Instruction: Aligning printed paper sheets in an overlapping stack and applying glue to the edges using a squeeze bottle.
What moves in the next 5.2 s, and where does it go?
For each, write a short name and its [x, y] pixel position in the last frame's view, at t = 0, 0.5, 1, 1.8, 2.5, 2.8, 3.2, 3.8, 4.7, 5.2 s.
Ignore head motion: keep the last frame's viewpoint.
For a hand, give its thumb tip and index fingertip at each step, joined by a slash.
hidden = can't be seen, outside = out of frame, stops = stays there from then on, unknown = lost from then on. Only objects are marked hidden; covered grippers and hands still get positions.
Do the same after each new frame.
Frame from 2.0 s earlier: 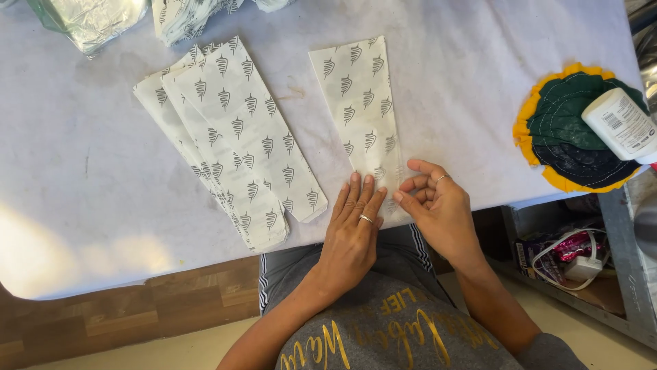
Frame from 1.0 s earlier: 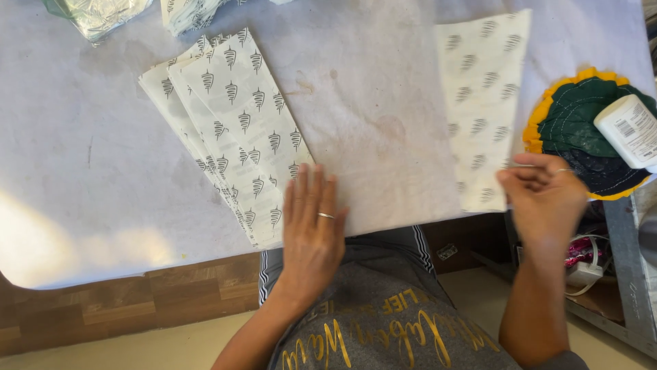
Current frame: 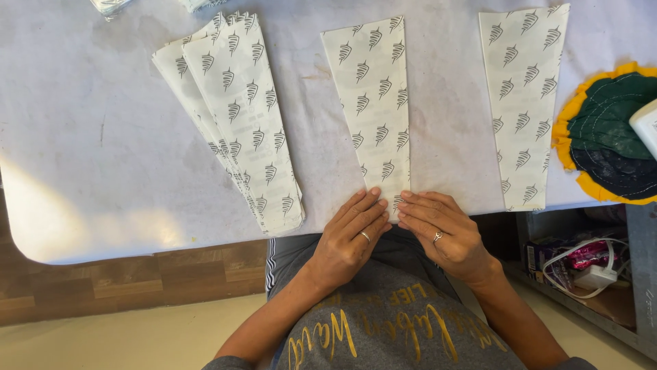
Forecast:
leaf-printed tapered paper sheet: [375, 113] [370, 116] [378, 117] [380, 118] [450, 107] [463, 111] [470, 114] stops
leaf-printed tapered paper sheet: [244, 118] [244, 118] [244, 118] [244, 118] [244, 118] [240, 120] [334, 116] [434, 117] [406, 117] [409, 118]
stack of leaf-printed paper sheets: [224, 128] [224, 128] [224, 128] [224, 128] [224, 128] [219, 128] [243, 130] stops
left hand: [393, 221]/[389, 215] [392, 223]/[390, 216] [389, 220]/[388, 219] [380, 215]/[386, 196] [381, 219]/[384, 192] [320, 205]/[272, 171] [345, 208]/[337, 180] [407, 227]/[401, 193] [411, 215]/[409, 212] [399, 207]/[411, 201]
right hand: [398, 217]/[395, 218] [399, 219]/[396, 217] [400, 217]/[396, 216] [421, 209]/[423, 199] [466, 189]/[478, 179] [480, 186]/[496, 183] [397, 199]/[397, 192] [427, 173]/[439, 151] [421, 215]/[419, 214] [442, 205]/[445, 204]

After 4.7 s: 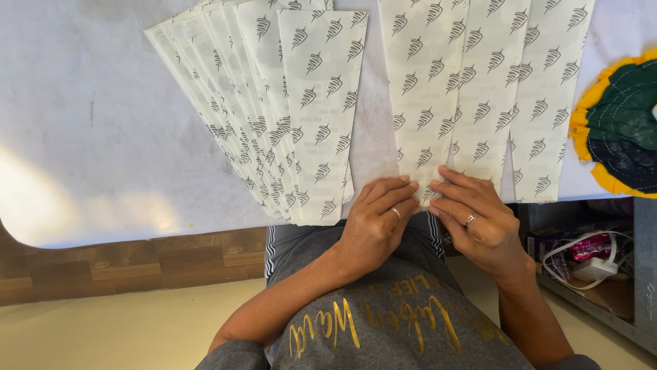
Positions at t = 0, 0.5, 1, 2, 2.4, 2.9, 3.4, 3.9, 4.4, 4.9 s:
leaf-printed tapered paper sheet: [423, 98] [427, 99] [438, 92] [440, 83] [434, 92] stops
leaf-printed tapered paper sheet: [323, 113] [323, 113] [323, 113] [323, 113] [323, 113] [231, 101] [285, 68] [374, 92] stops
stack of leaf-printed paper sheets: [246, 111] [246, 111] [246, 111] [246, 111] [246, 111] [204, 105] [210, 109] stops
left hand: [421, 203]/[419, 200] [408, 194]/[421, 189] [415, 196]/[434, 173] [468, 205]/[498, 173] [444, 200]/[462, 165] [274, 150]/[238, 118] [301, 143]/[301, 141] [395, 214]/[391, 189] [403, 209]/[402, 188] [393, 211]/[391, 192]
right hand: [431, 203]/[429, 202] [454, 193]/[457, 192] [471, 193]/[495, 174] [532, 192]/[537, 168] [523, 187]/[531, 165] [350, 184]/[343, 162] [362, 172]/[357, 147] [404, 111]/[414, 104] [425, 176]/[425, 163] [425, 189]/[408, 181]

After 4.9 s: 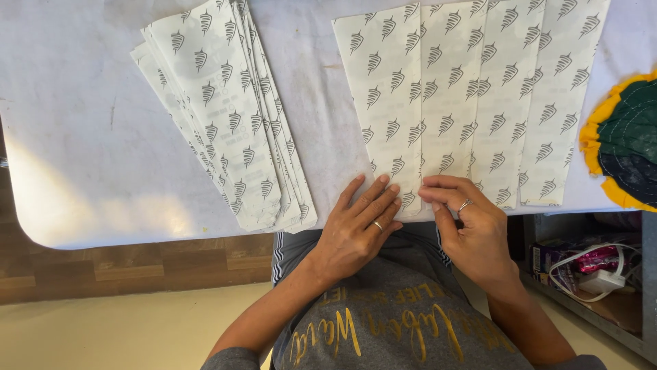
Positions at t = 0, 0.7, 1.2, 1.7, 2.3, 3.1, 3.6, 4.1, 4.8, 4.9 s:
leaf-printed tapered paper sheet: [387, 107] [388, 109] [388, 109] [388, 108] [401, 109] stops
leaf-printed tapered paper sheet: hidden hidden hidden hidden hidden hidden hidden [241, 82] [351, 105] [349, 108]
stack of leaf-printed paper sheets: [226, 115] [226, 115] [226, 115] [226, 115] [226, 115] [197, 87] [156, 112] [160, 131] stops
left hand: [404, 220]/[402, 202] [401, 217]/[398, 214] [390, 211]/[394, 207] [405, 209]/[396, 177] [405, 203]/[400, 163] [248, 157]/[195, 125] [207, 142]/[188, 132] [251, 132]/[249, 144] [393, 154]/[365, 160] [370, 145]/[346, 143]
right hand: [436, 199]/[420, 191] [410, 215]/[409, 210] [413, 207]/[413, 207] [435, 192]/[429, 178] [405, 199]/[403, 167] [402, 203]/[400, 172] stops

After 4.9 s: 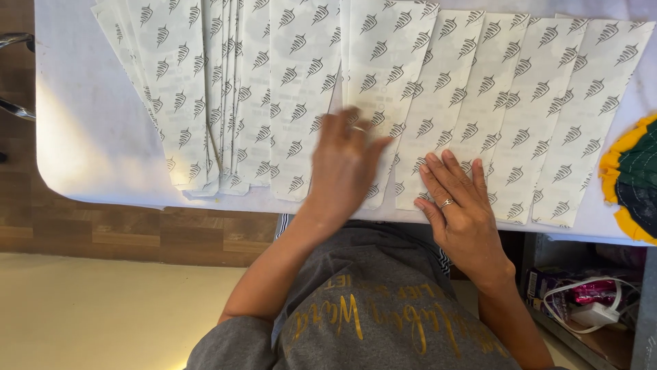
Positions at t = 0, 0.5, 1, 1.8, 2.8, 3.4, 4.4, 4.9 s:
leaf-printed tapered paper sheet: hidden [354, 88] [321, 106] [294, 98] [294, 98] [294, 98] [225, 73] [271, 79]
stack of leaf-printed paper sheets: [200, 92] [200, 92] [200, 92] [200, 92] [200, 92] [200, 92] [145, 94] [141, 97]
left hand: [397, 138]/[372, 133] [369, 141]/[338, 99] [318, 111]/[307, 136] [372, 211]/[373, 192] [372, 199]/[369, 196] [352, 192]/[368, 186] [241, 119]/[232, 98] [282, 110]/[273, 115]
right hand: [415, 200]/[418, 168] [395, 168]/[408, 137] [392, 138]/[415, 112] [387, 146]/[403, 128] [381, 200]/[382, 202] stops

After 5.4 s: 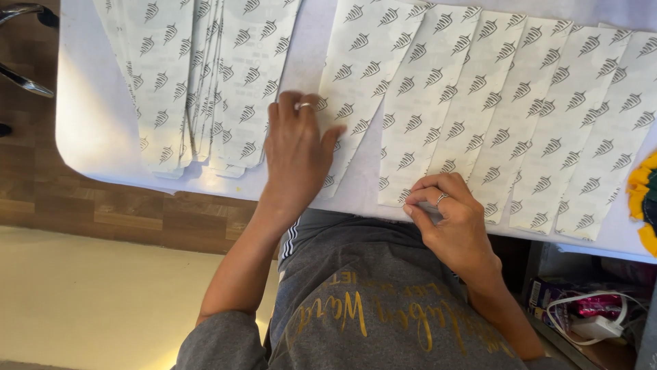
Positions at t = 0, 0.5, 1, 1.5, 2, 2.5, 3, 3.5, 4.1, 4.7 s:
leaf-printed tapered paper sheet: [354, 87] [370, 93] [361, 94] [356, 95] [363, 96] stops
leaf-printed tapered paper sheet: [251, 74] [251, 74] [251, 74] [251, 74] [251, 74] [251, 74] [251, 74] [242, 52] [301, 74] [308, 86]
left hand: [337, 128]/[313, 103] [347, 143]/[331, 116] [352, 149]/[341, 140] [343, 194]/[340, 193] [345, 192]/[342, 194] [350, 190]/[342, 190] [282, 152]/[294, 144] [243, 106]/[237, 101] [305, 124]/[299, 130] [288, 190]/[291, 170]
right hand: [405, 203]/[407, 203] [378, 197]/[377, 194] [349, 202]/[352, 197] [353, 196]/[354, 196] [357, 196]/[357, 197] [356, 189]/[360, 193] [362, 193]/[361, 195] [362, 194]/[361, 194] [362, 194]/[361, 195] [334, 192]/[331, 189]

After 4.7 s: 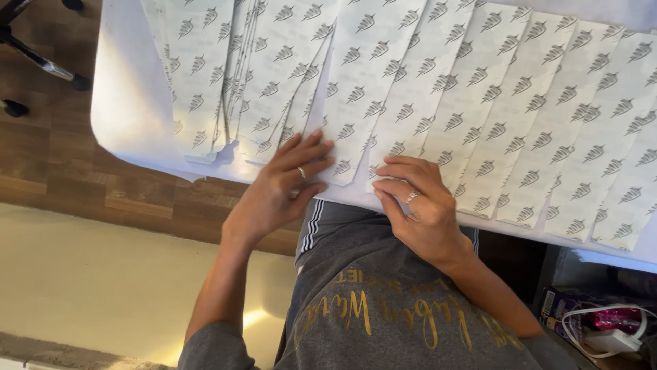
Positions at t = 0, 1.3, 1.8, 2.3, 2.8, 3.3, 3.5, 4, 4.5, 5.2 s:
leaf-printed tapered paper sheet: [306, 87] [306, 87] [306, 87] [306, 87] [306, 87] [306, 87] [306, 87] [306, 87] [288, 81] [270, 105]
stack of leaf-printed paper sheets: [224, 70] [224, 70] [224, 70] [217, 70] [194, 57] [212, 46] [201, 40] [184, 37] [176, 67] [176, 67]
left hand: [328, 182]/[334, 161] [337, 172]/[336, 166] [315, 163]/[324, 155] [302, 89]/[234, 11] [256, 57]/[178, 4] [266, 61]/outside [231, 54]/outside [239, 45]/outside [328, 141]/[325, 102] [301, 187]/[297, 166]
right hand: [376, 187]/[374, 184] [351, 174]/[354, 178] [354, 177]/[352, 176] [355, 179]/[353, 176] [355, 178]/[353, 176] [355, 179]/[353, 176] [354, 178]/[352, 175] [354, 178]/[352, 175] [353, 180]/[352, 177] [313, 188]/[316, 180]

